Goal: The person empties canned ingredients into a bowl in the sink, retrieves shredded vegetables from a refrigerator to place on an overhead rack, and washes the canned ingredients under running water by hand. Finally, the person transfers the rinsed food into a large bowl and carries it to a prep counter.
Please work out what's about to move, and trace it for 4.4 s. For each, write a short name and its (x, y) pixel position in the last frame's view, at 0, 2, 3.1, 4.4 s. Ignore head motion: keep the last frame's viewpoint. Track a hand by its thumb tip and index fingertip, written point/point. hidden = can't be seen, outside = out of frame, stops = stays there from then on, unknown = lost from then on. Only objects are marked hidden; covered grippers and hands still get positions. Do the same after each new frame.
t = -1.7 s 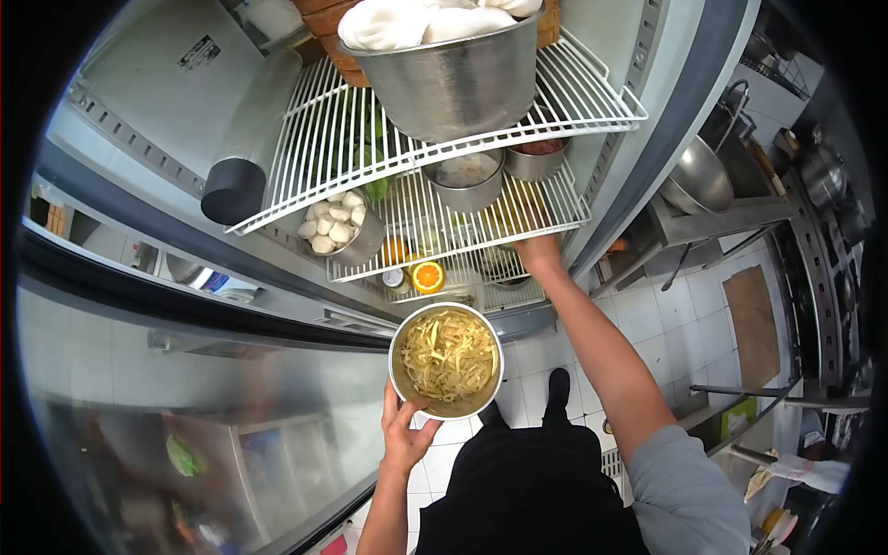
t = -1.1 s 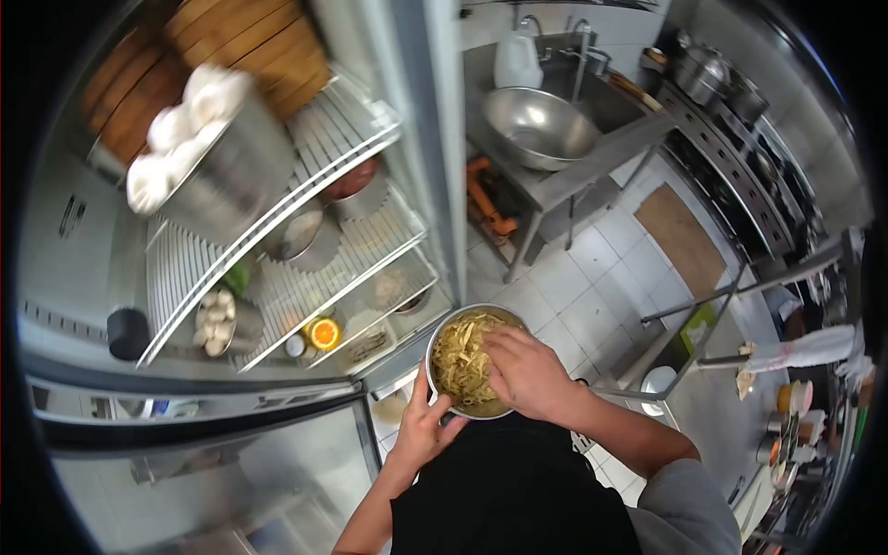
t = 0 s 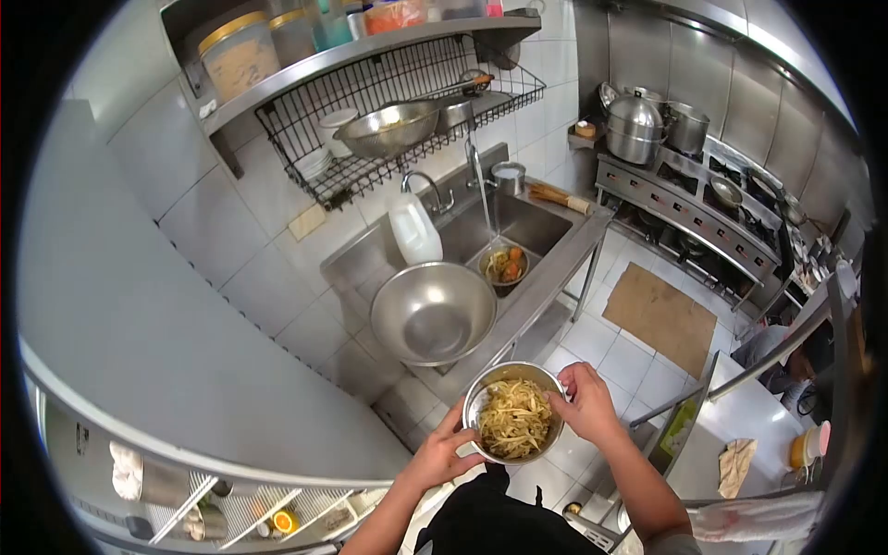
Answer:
straight-sided steel pot: (515, 412) (406, 506) outside hidden
shredded yellow vegetables: (515, 418) (414, 500) outside hidden
left hand: (485, 458)/(482, 439) (455, 512)/(440, 526) outside unknown
right hand: (551, 394)/(566, 384) (518, 270)/(514, 268) outside unknown

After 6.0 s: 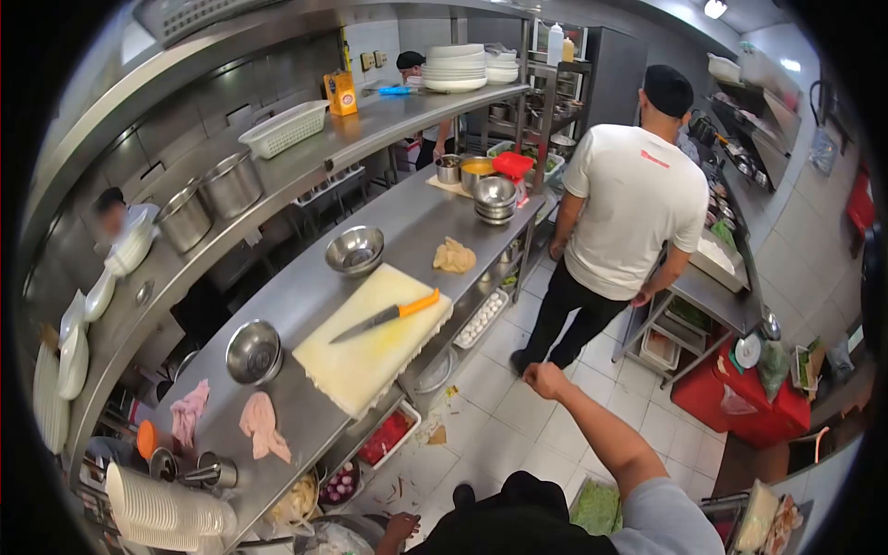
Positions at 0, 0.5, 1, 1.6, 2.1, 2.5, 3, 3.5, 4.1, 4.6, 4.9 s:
small steel mixing bowl: (495, 198) (495, 198) (495, 198) (492, 194) (496, 182) (477, 307) (430, 553) outside hidden hidden hidden
small steel mixing bowl: (495, 190) (495, 184) (495, 179) (521, 144) (527, 148) (492, 186) hidden hidden hidden hidden hidden

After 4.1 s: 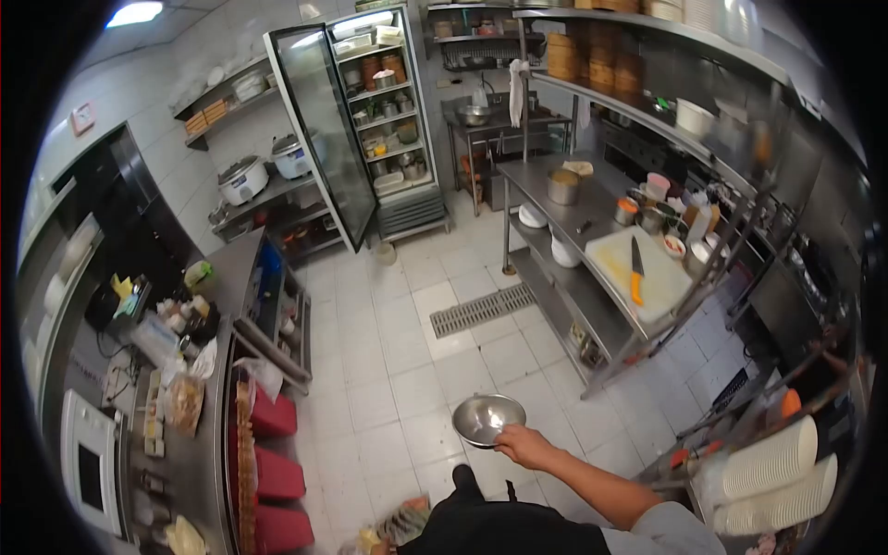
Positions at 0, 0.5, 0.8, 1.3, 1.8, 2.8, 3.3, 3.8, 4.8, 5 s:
straight-sided steel pot: (563, 186) (563, 186) (563, 186) (564, 189) (498, 131) (515, 90) (518, 90) (528, 97) (512, 123) (512, 126)
small steel mixing bowl: (488, 419) (470, 287) (423, 242) (451, 167) (473, 139) (515, 109) (516, 110) (513, 113) (498, 89) (499, 90)
shredded yellow vegetables: hidden (564, 183) (564, 183) (561, 188) (497, 128) (512, 99) (515, 105) (512, 109) (499, 87) (500, 88)
left hand: (388, 528)/(395, 537) (441, 279)/(444, 294) (409, 247)/(413, 245) (436, 162)/(441, 165) (464, 136)/(466, 139) (510, 104)/(512, 107) (512, 107)/(512, 109) (508, 112)/(507, 114) (493, 89)/(489, 93) (493, 90)/(489, 93)
right hand: (497, 451)/(500, 446) (475, 311)/(474, 307) (493, 216)/(497, 216) (562, 208)/(561, 209) (499, 139)/(501, 145) (523, 96)/(524, 83) (527, 95)/(530, 84) (531, 102)/(531, 101) (517, 124)/(517, 126) (516, 124)/(516, 126)

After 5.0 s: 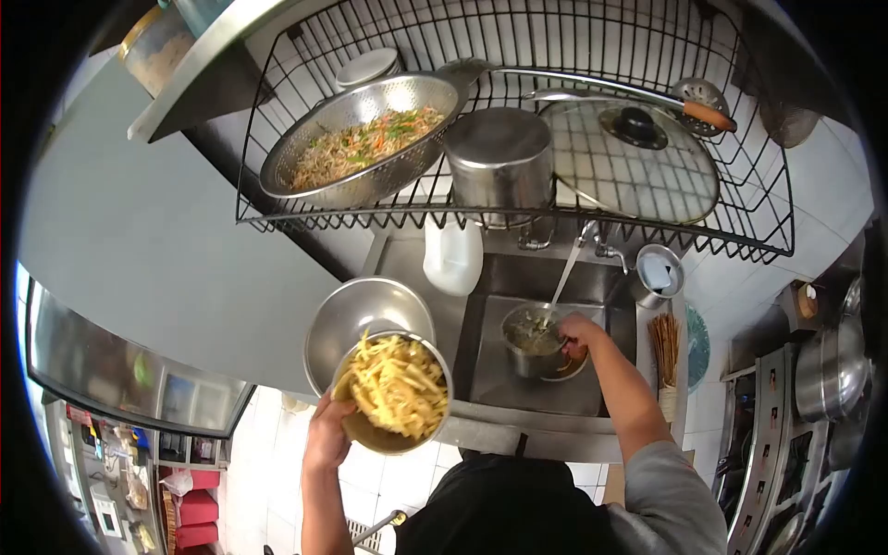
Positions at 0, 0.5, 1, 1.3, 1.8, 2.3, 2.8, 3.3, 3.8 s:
straight-sided steel pot: (534, 340) (540, 320) (531, 313) (548, 313) (543, 337) (547, 340) (540, 336) (547, 327) (534, 323)
small steel mixing bowl: (391, 393) (361, 384) (213, 239) (236, 186) (238, 171) (247, 176) (288, 161) (303, 155) (277, 160)
shredded yellow vegetables: (397, 386) (365, 377) (211, 230) (235, 177) (233, 161) (244, 166) (285, 150) (301, 144) (276, 153)
perforated steel strainer with long handle: (364, 140) (364, 140) (364, 140) (364, 140) (364, 140) (364, 140) (373, 131) (376, 113) (376, 113)
left hand: (350, 403)/(357, 377) (325, 387)/(333, 367) (183, 260)/(199, 254) (204, 209)/(223, 207) (203, 197)/(222, 195) (213, 199)/(230, 199) (250, 180)/(268, 178) (273, 172)/(283, 177) (229, 278)/(230, 263)
right hand: (559, 325)/(556, 332) (563, 319)/(560, 325) (555, 311)/(551, 315) (570, 320)/(569, 321) (566, 337)/(565, 331) (568, 344)/(566, 339) (561, 342)/(557, 336) (565, 336)/(562, 331) (563, 327)/(563, 318)

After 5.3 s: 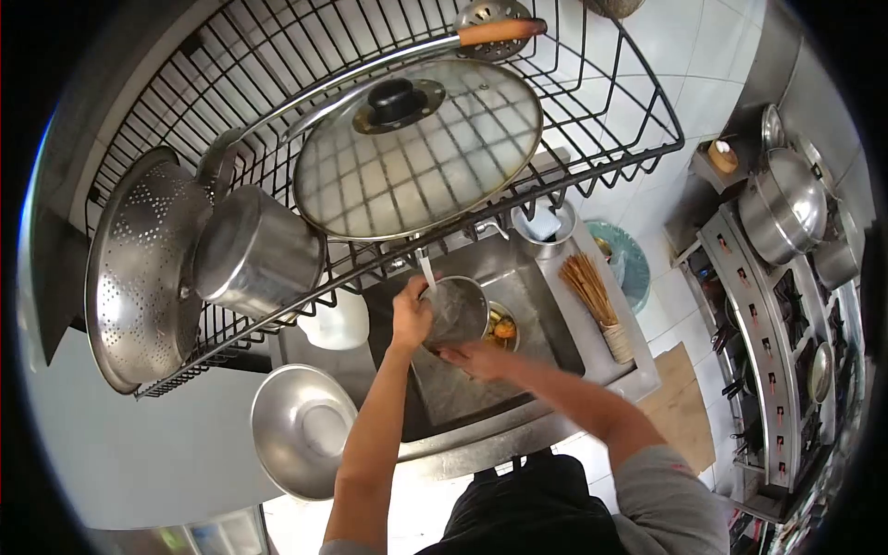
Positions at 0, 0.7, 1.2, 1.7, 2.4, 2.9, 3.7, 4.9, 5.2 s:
straight-sided steel pot: (452, 314) (436, 322) (447, 307) (439, 313) (447, 349) (442, 341) (387, 471) hidden hidden
left hand: (422, 303)/(434, 279) (439, 294)/(456, 286) (422, 295)/(427, 281) (444, 299)/(458, 286) (456, 272)/(461, 276) (388, 338)/(389, 331) outside unknown
right hand: (451, 357)/(444, 349) (426, 327)/(422, 312) (411, 346)/(413, 339) (427, 309)/(416, 311) (458, 307)/(457, 317) (455, 321)/(455, 321) (533, 404)/(502, 333) (479, 523)/(420, 499) (454, 546)/(358, 515)

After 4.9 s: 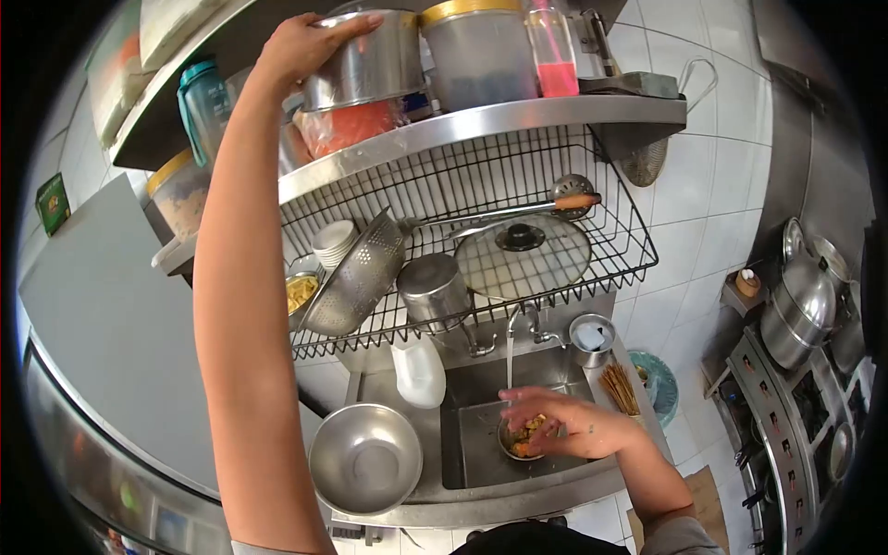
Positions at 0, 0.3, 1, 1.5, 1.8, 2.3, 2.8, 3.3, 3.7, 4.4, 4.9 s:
straight-sided steel pot: (361, 61) (349, 68) (413, 52) (449, 70) (450, 69) hidden hidden hidden hidden hidden hidden
steel bowl of mixed chunky ingredients: (524, 434) (524, 434) (524, 434) (524, 434) (524, 434) (524, 434) (524, 434) (523, 427) (487, 420) (530, 403) (546, 431)
large clear jar with yellow lid: (479, 53) (479, 53) (509, 49) (532, 48) (535, 51) hidden hidden hidden hidden hidden hidden
left hand: (373, 29)/(323, 27) (347, 29)/(304, 32) (446, 10)/(358, 7) (459, 31)/(380, 45) (427, 45)/(375, 34) (495, 459)/(494, 455) (500, 451)/(495, 451) (499, 441)/(498, 442) (469, 447)/(473, 445) (499, 381)/(496, 381) (562, 343)/(563, 351)
right hand: (534, 450)/(509, 411) (548, 349)/(541, 293) (506, 50)/outside (552, 32)/outside (566, 30)/outside (553, 407)/(548, 412) (494, 370)/(502, 382) (502, 372)/(497, 377) (506, 408)/(503, 389) (548, 422)/(550, 414) (563, 453)/(564, 444)

